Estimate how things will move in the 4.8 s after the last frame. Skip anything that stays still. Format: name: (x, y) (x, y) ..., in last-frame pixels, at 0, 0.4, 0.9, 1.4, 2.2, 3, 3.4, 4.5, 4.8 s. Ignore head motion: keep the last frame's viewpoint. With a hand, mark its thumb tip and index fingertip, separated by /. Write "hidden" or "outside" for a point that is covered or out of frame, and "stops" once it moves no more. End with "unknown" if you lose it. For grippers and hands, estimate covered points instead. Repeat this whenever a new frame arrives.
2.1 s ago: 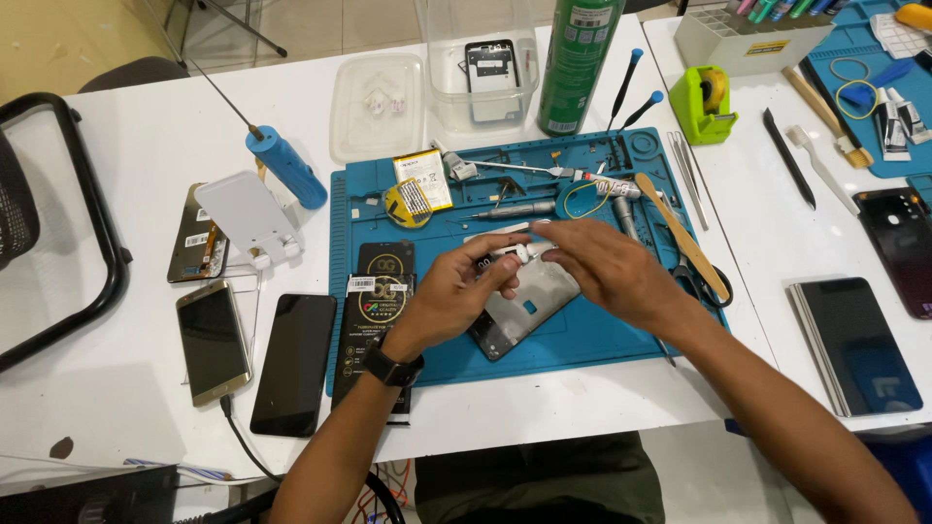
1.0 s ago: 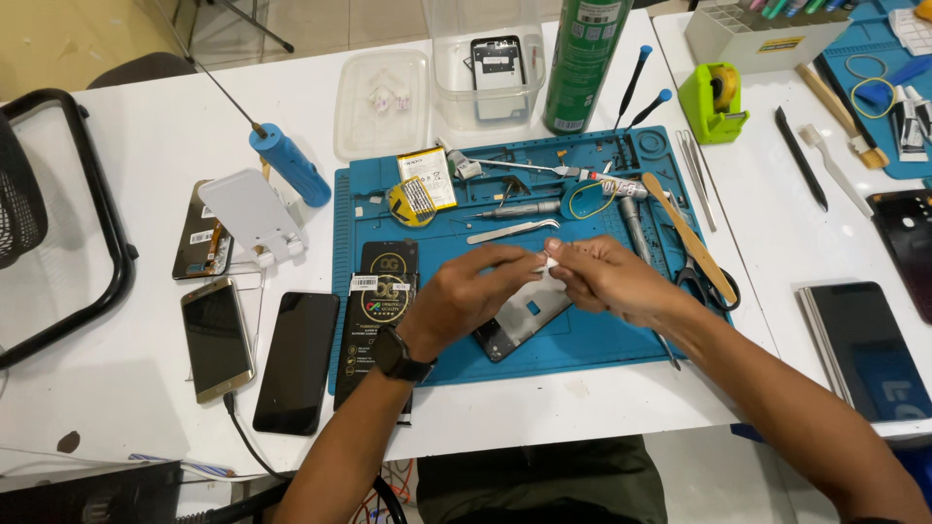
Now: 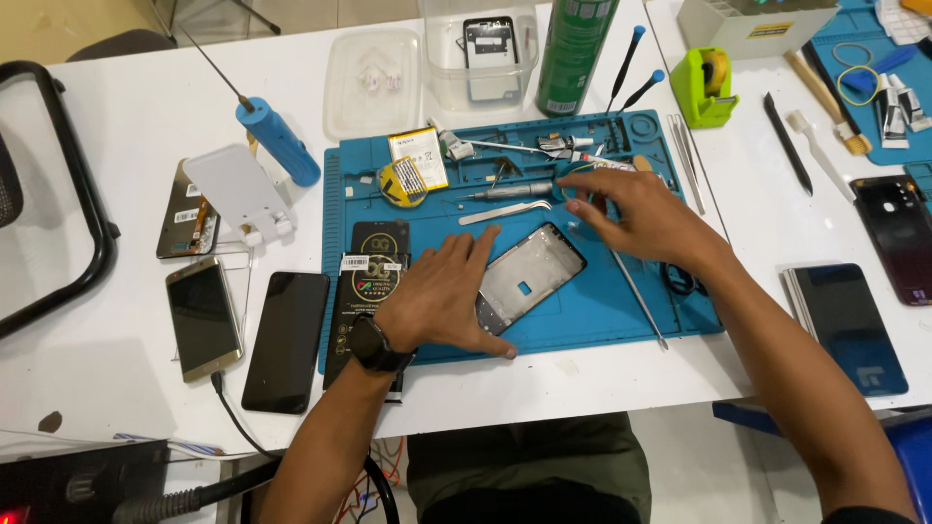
black and silver phone frame: (524, 279) (530, 268) (543, 222) (565, 227) (546, 229) (550, 239) (551, 243) (547, 236) (538, 226)
left hand: (515, 364)/(499, 235) (496, 341)/(497, 231) (503, 290)/(508, 204) (472, 197)/(538, 211) (464, 200)/(557, 208) (467, 203)/(568, 217) (478, 209)/(565, 222) (460, 204)/(561, 209) (438, 199)/(550, 201)
right hand: (575, 205)/(558, 184) (597, 206)/(628, 242) (629, 181)/(605, 181) (593, 221)/(600, 180) (587, 257)/(563, 205) (575, 265)/(559, 218) (571, 271)/(546, 233) (562, 273)/(540, 231) (592, 253)/(581, 204)

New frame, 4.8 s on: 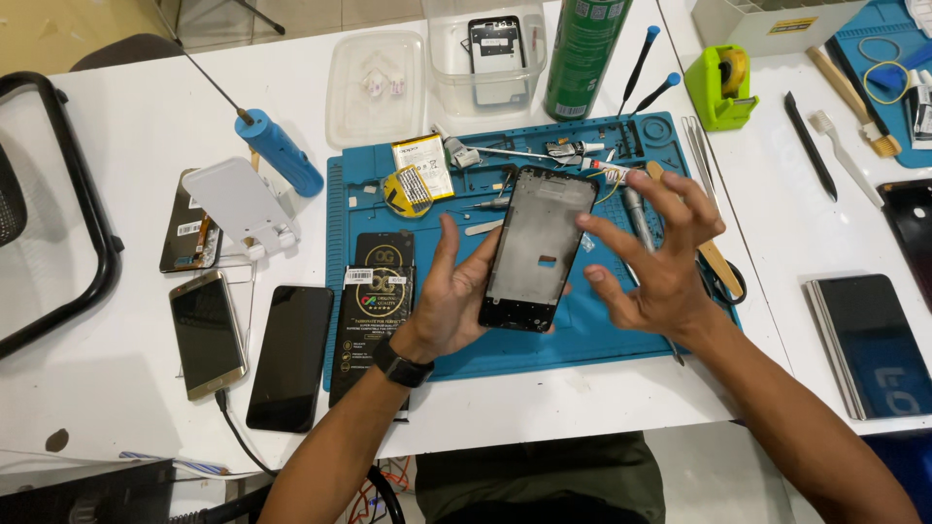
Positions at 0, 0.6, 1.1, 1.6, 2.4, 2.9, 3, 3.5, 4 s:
black and silver phone frame: (537, 250) (535, 245) (542, 247) (542, 248) (545, 249) (573, 254) (576, 252) (579, 245) (583, 240)
left hand: (438, 227)/(548, 226) (432, 228)/(539, 218) (425, 233)/(550, 225) (438, 245)/(549, 233) (493, 274)/(549, 237) (517, 296)/(533, 235) (523, 299)/(536, 242) (526, 285)/(531, 252) (525, 275)/(536, 266)
right hand: (592, 275)/(579, 227) (568, 304)/(548, 264) (573, 299)/(548, 254) (557, 319)/(531, 285) (555, 281)/(552, 250) (573, 270)/(561, 258) (575, 266)/(564, 254) (574, 260)/(565, 252) (581, 249)/(571, 245)

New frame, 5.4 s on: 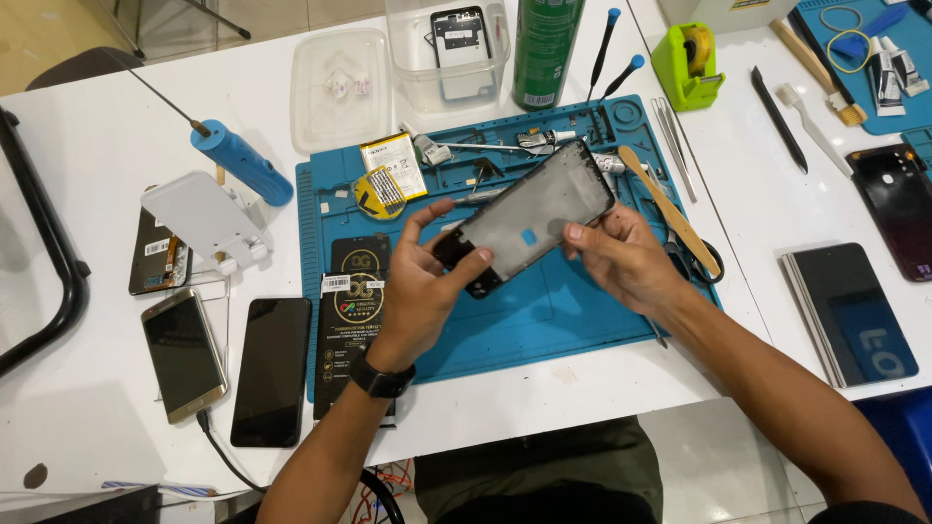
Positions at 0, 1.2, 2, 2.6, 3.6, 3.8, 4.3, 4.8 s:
black and silver phone frame: (527, 220) (492, 232) (526, 229) (524, 259) (528, 264) (531, 266) (486, 227) (495, 232)
left hand: (491, 263)/(453, 212) (390, 225)/(480, 207) (425, 246)/(513, 223) (406, 236)/(503, 207) (441, 248)/(517, 219) (443, 247)/(520, 220) (378, 229)/(455, 182) (374, 237)/(460, 185)
right hand: (570, 240)/(569, 224) (543, 267)/(519, 251) (530, 289)/(517, 239) (540, 320)/(512, 282) (546, 290)/(522, 241) (547, 294)/(522, 246) (613, 224)/(637, 151) (600, 200)/(550, 195)

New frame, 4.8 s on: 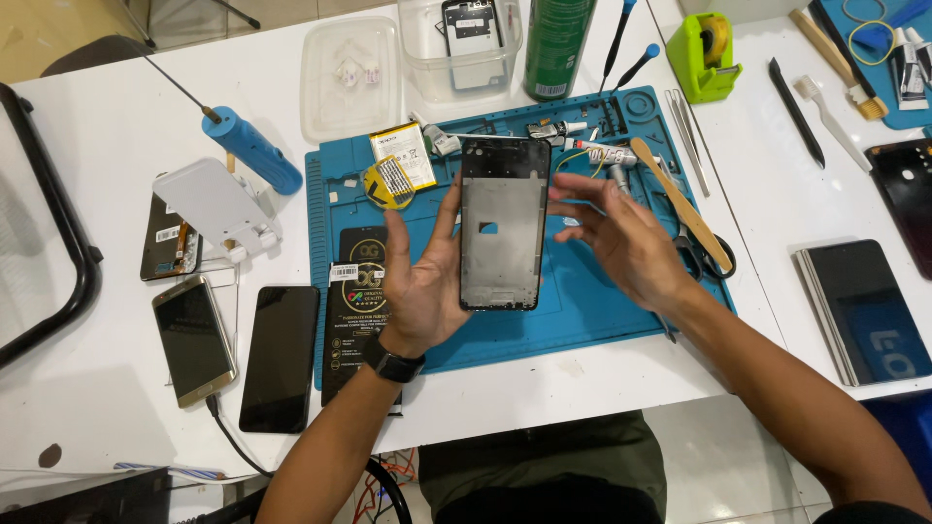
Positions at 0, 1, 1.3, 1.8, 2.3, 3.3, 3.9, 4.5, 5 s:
black and silver phone frame: (504, 223) (540, 251) (542, 256) (548, 272) (539, 272) (535, 268) (531, 258) (533, 260) (547, 242)
left hand: (383, 225)/(470, 174) (421, 261)/(495, 194) (416, 272)/(493, 204) (480, 270)/(492, 212) (479, 257)/(499, 208) (479, 256)/(495, 206) (478, 257)/(495, 211) (482, 254)/(505, 209) (485, 250)/(507, 208)
right hand: (612, 192)/(561, 186) (622, 203)/(547, 217) (627, 205)/(546, 219) (652, 209)/(539, 225) (665, 214)/(536, 227) (647, 226)/(538, 222) (632, 261)/(548, 219) (630, 263)/(547, 217) (638, 258)/(575, 202)

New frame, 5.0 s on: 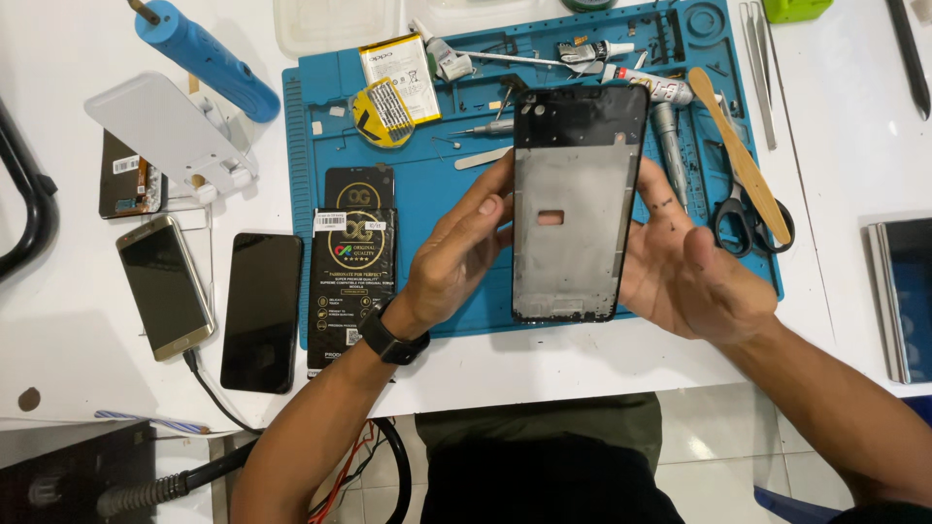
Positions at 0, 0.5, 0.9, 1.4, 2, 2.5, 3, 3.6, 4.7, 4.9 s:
black and silver phone frame: (574, 204) (583, 195) (587, 195) (540, 219) (524, 233) (525, 231) (526, 233) (527, 232) (531, 221) (536, 214)
replacement phone screen with orange flex cable: (360, 194) (360, 194) (360, 194) (360, 194) (366, 199) (361, 193) (293, 157) (175, 148) outside (8, 14)
black and gold screen package: (352, 290) (352, 290) (352, 290) (352, 290) (352, 290) (352, 290) (333, 323) (287, 346) (230, 215) (213, 235)
left hand: (494, 209)/(525, 154) (504, 221)/(524, 162) (502, 204)/(514, 149) (361, 174)/(325, 172) (403, 207)/(317, 176) (390, 200)/(298, 163) (333, 149)/(187, 113) (183, 219)/(21, 143) outside outside
right hand: (701, 242)/(614, 152) (692, 259)/(612, 156) (692, 219)/(617, 136) (602, 202)/(552, 174) (576, 198)/(531, 183) (577, 196)/(527, 186) (580, 194)/(528, 185) (578, 202)/(529, 186) (588, 193)/(535, 179) (601, 188)/(542, 167)

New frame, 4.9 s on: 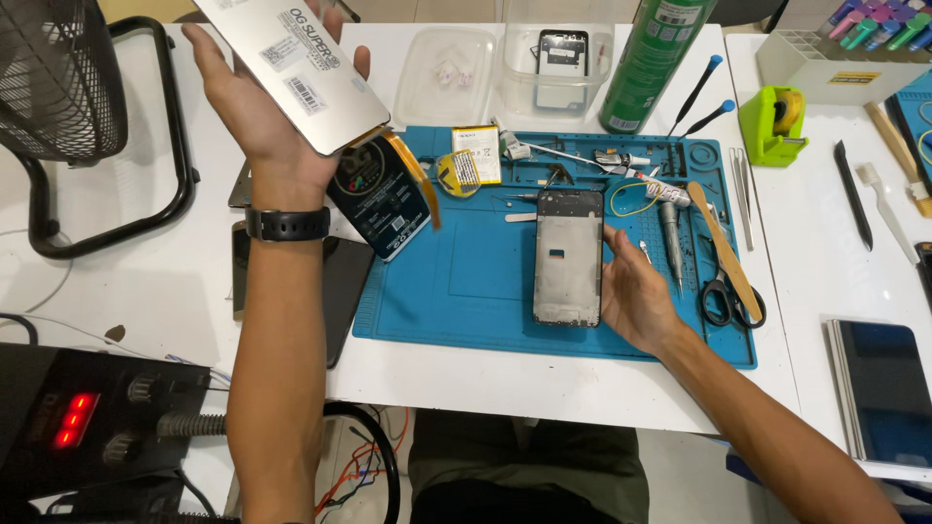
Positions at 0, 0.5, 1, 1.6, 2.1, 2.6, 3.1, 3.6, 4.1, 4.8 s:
black and silver phone frame: (568, 258) (588, 238) (594, 235) (593, 236) (594, 234) (604, 232) (623, 226) (611, 232) stops
replacement phone screen with orange flex cable: (299, 61) (403, 121) (428, 195) (461, 246) (468, 253) (536, 226) (582, 215) (594, 225) stops
black and gold screen package: (379, 196) (397, 182) stops
left hand: (187, 36)/(293, 6) (350, 118)/(403, 65) (442, 246)/(378, 173) (501, 301)/(419, 237) (513, 306)/(435, 251) (580, 271)/(513, 209) (617, 253)/(580, 191) (623, 261)/(597, 202) (622, 263)/(600, 207) (626, 265)/(601, 209)
right hand: (621, 242)/(578, 226) (656, 231)/(615, 212) (658, 230)/(606, 202) (654, 232)/(600, 206) (653, 234)/(603, 207) (660, 238)/(613, 203) (673, 234)/(613, 196) (669, 238)/(615, 199) stops

